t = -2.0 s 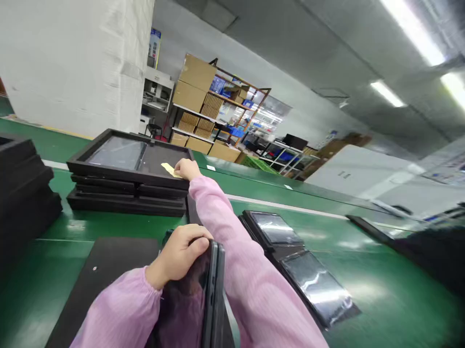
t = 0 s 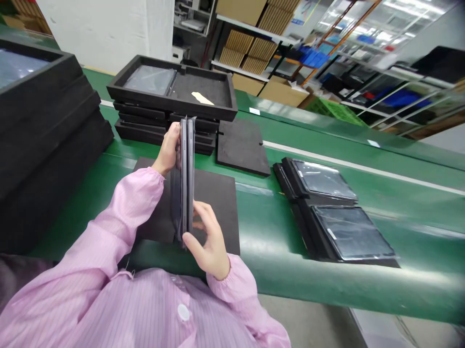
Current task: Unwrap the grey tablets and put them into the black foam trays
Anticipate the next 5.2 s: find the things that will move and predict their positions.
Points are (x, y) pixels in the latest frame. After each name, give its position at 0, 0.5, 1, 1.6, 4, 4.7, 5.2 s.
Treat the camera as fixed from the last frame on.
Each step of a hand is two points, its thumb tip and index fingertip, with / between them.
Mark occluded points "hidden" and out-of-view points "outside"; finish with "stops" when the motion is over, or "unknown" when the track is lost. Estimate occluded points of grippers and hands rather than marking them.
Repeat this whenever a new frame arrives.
grey tablet: (190, 181) (189, 186) (202, 192) (210, 204) (196, 174) (217, 177) (221, 195)
grey tablet: (179, 182) (179, 188) (186, 194) (194, 205) (182, 176) (200, 179) (200, 196)
left hand: (176, 124)/(183, 137) (177, 126)/(185, 138) (191, 133)/(195, 137) (208, 150)/(214, 150) (176, 116)/(180, 141) (208, 130)/(194, 148) (208, 144)/(203, 158)
right hand: (183, 234)/(189, 200) (189, 222)/(187, 197) (203, 191)/(200, 173) (214, 179)/(214, 145) unknown

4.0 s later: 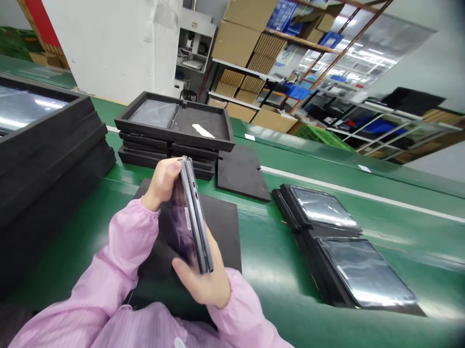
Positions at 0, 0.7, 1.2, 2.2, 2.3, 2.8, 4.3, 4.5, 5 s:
grey tablet: (198, 215) (219, 221) (224, 243) (187, 195) (187, 194) (193, 195) (212, 219) (210, 224) (203, 237)
grey tablet: (184, 217) (202, 222) (202, 243) (177, 198) (178, 197) (182, 197) (199, 222) (197, 230) (191, 242)
left hand: (179, 160)/(182, 177) (210, 174)/(196, 184) (211, 191)/(204, 197) (163, 130)/(176, 144) (169, 134)/(181, 148) (177, 138)/(187, 152) (219, 214)/(213, 161) (218, 213)/(213, 167) (206, 203)/(206, 178)

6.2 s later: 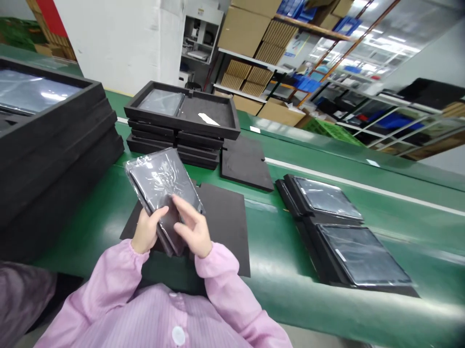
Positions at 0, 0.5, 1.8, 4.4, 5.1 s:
grey tablet: (164, 193) (179, 199) (176, 188) (213, 212) (213, 212)
grey tablet: (161, 208) (156, 212) hidden hidden (208, 197)
left hand: (169, 206)/(167, 199) (170, 223)/(170, 205) (167, 224)/(162, 217) unknown
right hand: (174, 222)/(171, 197) (206, 211)/(201, 213) (146, 255)/(141, 263) (176, 238)/(177, 239) (218, 229)/(223, 224)

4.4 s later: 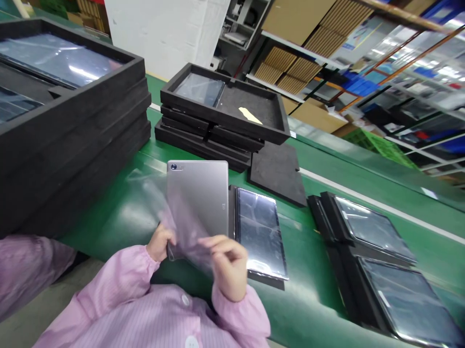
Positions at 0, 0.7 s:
right hand: (210, 251)/(211, 254) (251, 246)/(254, 240)

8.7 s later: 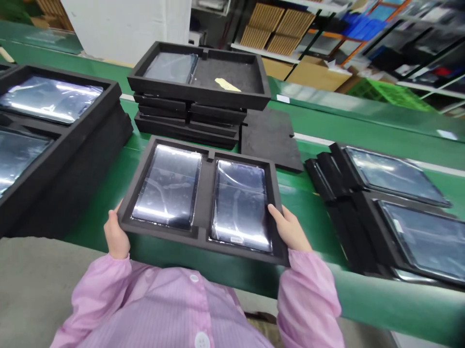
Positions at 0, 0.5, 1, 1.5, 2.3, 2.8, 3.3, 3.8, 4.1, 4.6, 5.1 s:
grey tablet: (240, 205) (245, 206) (252, 208) (263, 211) stops
grey tablet: (169, 186) (162, 194) (167, 187) (166, 192) stops
black foam tray: (205, 198) (188, 185) (191, 177) (202, 202) stops
clear plastic film: (169, 186) (166, 194) (167, 187) (163, 195) (173, 231) (157, 172) (149, 176) (168, 190) stops
clear plastic film: (240, 205) (240, 204) (240, 203) (240, 201) (240, 201) (240, 201) (240, 201) (240, 201) (234, 206) (233, 204) (205, 192)

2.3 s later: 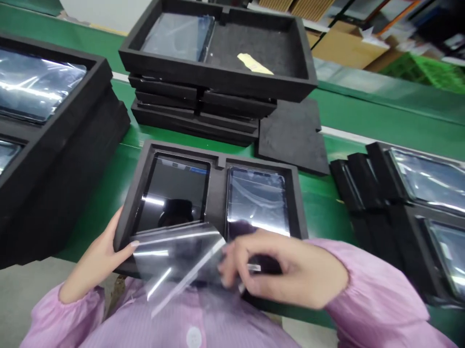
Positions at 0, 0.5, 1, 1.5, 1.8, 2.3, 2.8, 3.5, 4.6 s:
grey tablet: (258, 208) (258, 208) (258, 208) (258, 208) (258, 208) (258, 208) (258, 208) (258, 208) (181, 206)
clear plastic film: (182, 263) (161, 204) (150, 192) (175, 209) (175, 209) (175, 209) (175, 209) (175, 209) hidden
clear plastic film: (258, 208) (258, 208) (258, 208) (258, 208) (250, 218) (267, 248) (218, 209) (255, 222) (179, 213)
left hand: (136, 235)/(121, 203) (144, 214)/(138, 190) (142, 215)/(132, 188) (201, 254)/(208, 227) (218, 260)/(233, 246) (225, 261)/(230, 247) (221, 257)/(224, 248) (236, 239)/(221, 214) (157, 216)/(158, 197)
right hand: (245, 281)/(250, 289) (173, 153)/(155, 129) (199, 160)/(194, 147) (282, 182)/(276, 176) (273, 179)/(272, 176) (282, 224)/(281, 216) (281, 175)/(271, 155) (286, 235)/(285, 225) (198, 210)/(210, 221)

